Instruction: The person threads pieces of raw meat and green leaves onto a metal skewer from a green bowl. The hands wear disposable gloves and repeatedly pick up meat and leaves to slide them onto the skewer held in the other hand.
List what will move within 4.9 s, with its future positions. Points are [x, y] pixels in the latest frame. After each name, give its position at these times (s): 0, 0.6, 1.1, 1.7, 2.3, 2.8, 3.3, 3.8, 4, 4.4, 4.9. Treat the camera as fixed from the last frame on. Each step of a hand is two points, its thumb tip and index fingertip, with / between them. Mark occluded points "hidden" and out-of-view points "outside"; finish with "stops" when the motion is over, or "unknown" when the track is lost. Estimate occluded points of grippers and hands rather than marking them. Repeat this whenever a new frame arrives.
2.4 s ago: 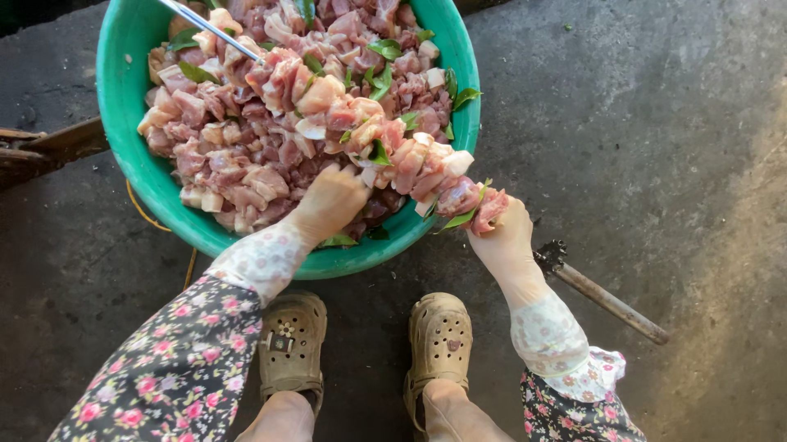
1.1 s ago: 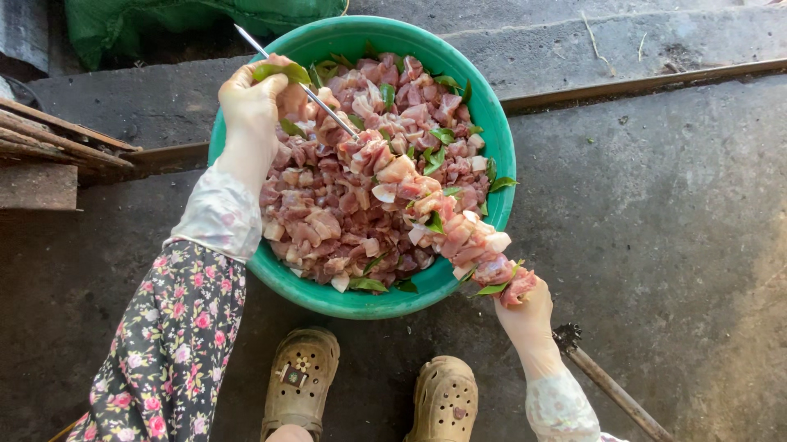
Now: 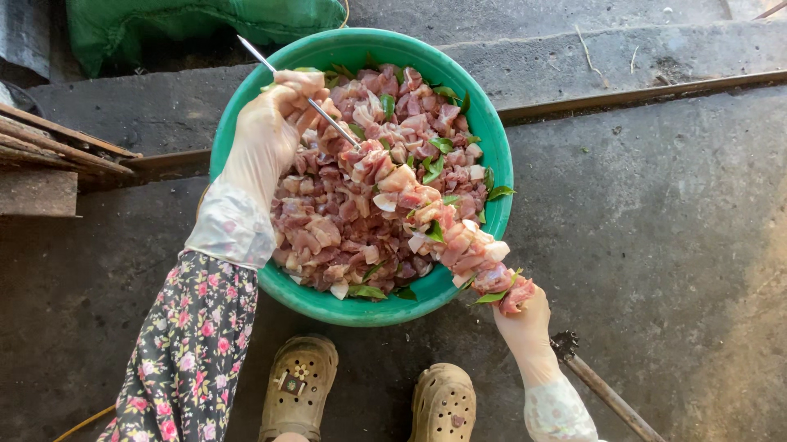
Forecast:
green leaf: [290, 77] [368, 150] [340, 147] [340, 147] [348, 154] [336, 150] [337, 150] [338, 155] stops
raw meat chunk: [307, 93] [371, 142] hidden hidden hidden hidden hidden hidden hidden hidden hidden
raw meat chunk: hidden hidden [324, 217] [304, 96] [358, 139] hidden hidden hidden hidden hidden hidden
raw meat chunk with white fat: hidden hidden hidden hidden hidden hidden [308, 157] [304, 100] [305, 99] [300, 97] [292, 95]
left hand: [304, 87]/[309, 87] [362, 160]/[374, 137] [336, 218]/[338, 211] [297, 108]/[305, 83] [347, 140]/[361, 126] [356, 204]/[350, 195] [292, 146]/[298, 137] [292, 87]/[300, 84] [296, 91]/[301, 86] [301, 88]/[299, 81] [287, 84]/[287, 78]

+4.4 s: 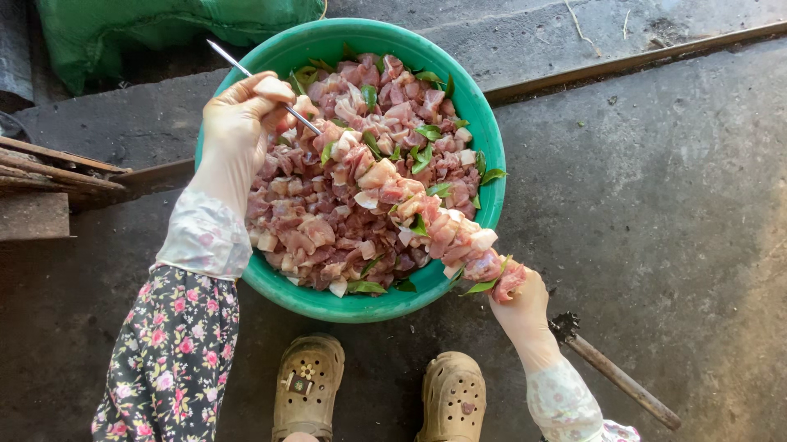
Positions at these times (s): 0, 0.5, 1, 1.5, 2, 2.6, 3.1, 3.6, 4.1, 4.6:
green leaf: [326, 153] [326, 154] [328, 152] [326, 155] [315, 162] [326, 150] [330, 150] [330, 150] [338, 149] [341, 149]
raw meat chunk with white fat: [278, 96] [270, 95] [280, 98] [267, 92] [299, 117] [300, 117] [292, 115] [293, 115] hidden hidden
raw meat chunk: hidden hidden hidden hidden hidden hidden hidden hidden [250, 205] [258, 113]
left hand: [278, 87]/[275, 80] [264, 83]/[263, 78] [285, 101]/[292, 97] [265, 83]/[280, 85] [306, 116]/[315, 119] [280, 137]/[284, 128] [274, 112]/[278, 100] [273, 103]/[287, 87] [253, 215]/[259, 206] [264, 118]/[263, 101]

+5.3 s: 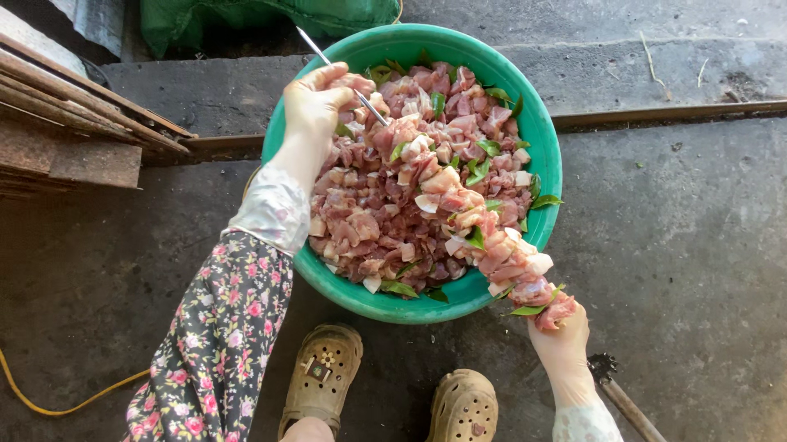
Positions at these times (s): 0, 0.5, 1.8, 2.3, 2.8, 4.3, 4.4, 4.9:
metal skewer loaded with meat: [486, 239] [480, 242] [477, 248] [482, 242] [489, 234] [513, 222] [516, 220] [518, 220]
green leaf: [396, 152] [389, 157] [379, 169] [388, 157] [394, 149] [403, 166] [409, 164] [415, 156]
raw meat chunk: [352, 90] [347, 100] [377, 146] hidden hidden hidden hidden hidden
raw meat chunk: hidden hidden hidden [363, 196] [349, 96] hidden hidden hidden
left hand: [347, 89]/[345, 68] [342, 84]/[333, 65] [372, 138]/[382, 130] [361, 188]/[365, 188] [349, 95]/[353, 77] [334, 213]/[330, 207] [330, 208]/[333, 208] [333, 206]/[337, 201]
right hand: [527, 306]/[540, 301] [523, 310]/[536, 304] [528, 312]/[536, 298] [530, 308]/[542, 300] [529, 304]/[544, 296] [572, 265]/[586, 267] [570, 268]/[581, 265] [572, 272]/[578, 261]

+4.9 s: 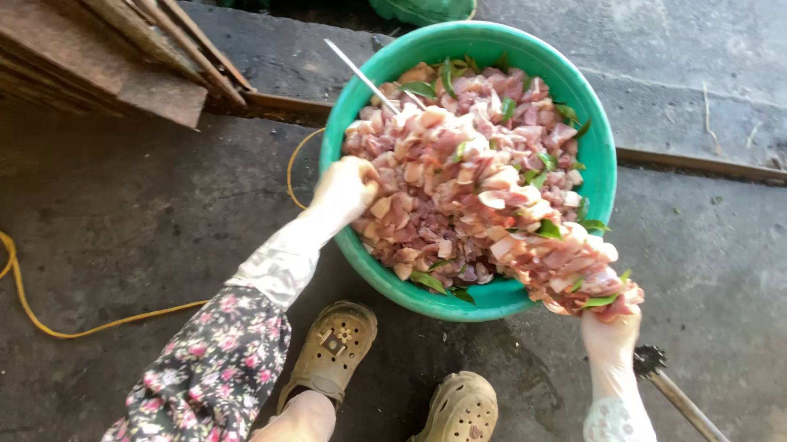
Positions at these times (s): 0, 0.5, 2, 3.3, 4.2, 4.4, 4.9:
metal skewer loaded with meat: [548, 236] [534, 231] [532, 243] [519, 250] stops
green leaf: [457, 155] [443, 151] [435, 161] [419, 166] [416, 165] [419, 166] [414, 161]
raw meat chunk: [373, 180] [394, 170] [406, 123] hidden hidden hidden hidden
left hand: [379, 186]/[383, 182] [404, 171]/[403, 167] [398, 139]/[412, 112] [444, 252]/[439, 246] [452, 240]/[450, 242] [434, 217]/[427, 214] [495, 268]/[497, 265]
right hand: [593, 296]/[601, 286] [579, 294]/[595, 284] [580, 295]/[596, 285] [572, 301]/[583, 298] [571, 307]/[582, 302] [569, 303]/[583, 302] [570, 300]/[579, 303]

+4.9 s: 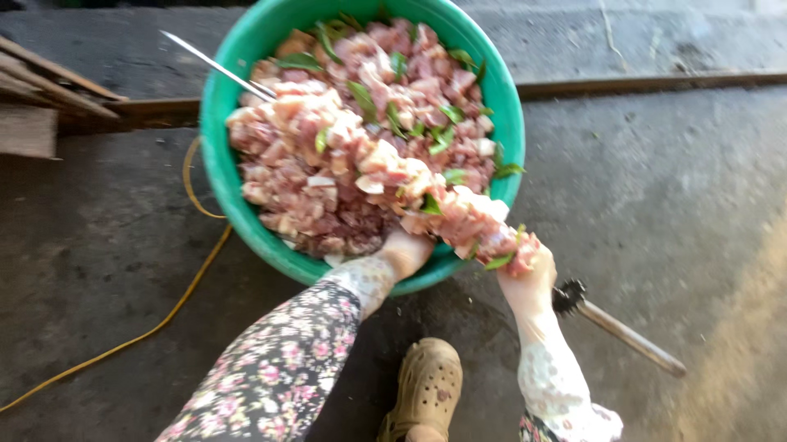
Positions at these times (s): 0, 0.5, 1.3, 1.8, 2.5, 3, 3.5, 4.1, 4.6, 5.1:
metal skewer loaded with meat: [443, 209] [437, 207] [454, 202] [445, 207] [441, 210] [440, 209] [433, 208] [431, 202] [449, 206] [462, 207]
green leaf: [321, 140] [318, 142] [345, 138] [333, 145] hidden hidden hidden hidden [325, 134] [346, 136]
raw meat chunk: hidden [321, 184] [263, 75] [269, 85] hidden hidden hidden hidden hidden hidden
left hand: [430, 233]/[433, 229] [325, 189]/[334, 182] [270, 81]/[276, 69] [248, 68]/[265, 71] [299, 83]/[307, 84] [300, 79]/[293, 66] [384, 181]/[381, 145] [502, 232]/[506, 219] [319, 169]/[317, 160] [281, 182]/[281, 182]

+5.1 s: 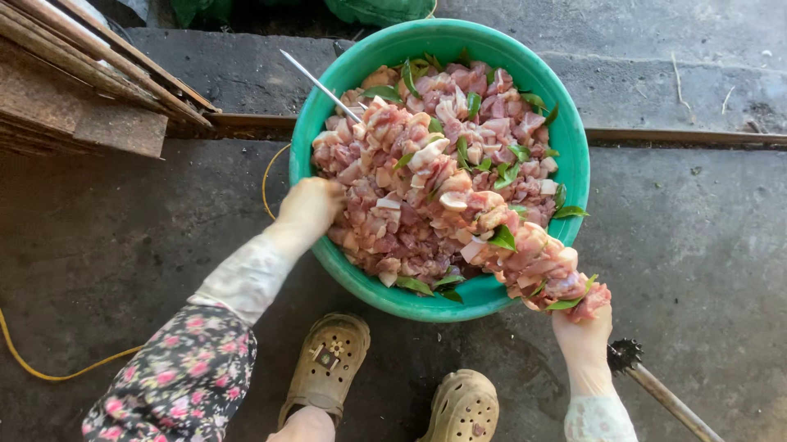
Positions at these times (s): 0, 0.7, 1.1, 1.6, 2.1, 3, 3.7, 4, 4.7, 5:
metal skewer loaded with meat: [510, 239] [504, 235] [518, 214] [515, 223] [505, 228] [503, 232] [493, 236] [491, 234] stops
green leaf: [403, 161] [398, 161] [434, 113] [418, 138] [406, 144] [403, 147] [393, 155] hidden hidden hidden
raw meat chunk: [337, 194] [340, 115] [338, 153] [357, 96] [362, 87] [361, 90] [375, 103] hidden hidden hidden
left hand: [340, 199]/[340, 198] [329, 102]/[339, 94] [344, 145]/[346, 138] [348, 80]/[352, 70] [349, 65]/[367, 74] [350, 68]/[370, 74] [367, 85]/[373, 88] [376, 91]/[387, 95] [398, 94]/[408, 104] [445, 141]/[438, 147]
right hand: [556, 293]/[565, 284] [552, 290]/[561, 276] [571, 259]/[565, 254] [556, 281]/[560, 280] [549, 288]/[557, 285] [546, 288]/[556, 288] [533, 296]/[549, 291] [531, 296]/[546, 292] [528, 298]/[543, 298] [526, 297]/[537, 306]

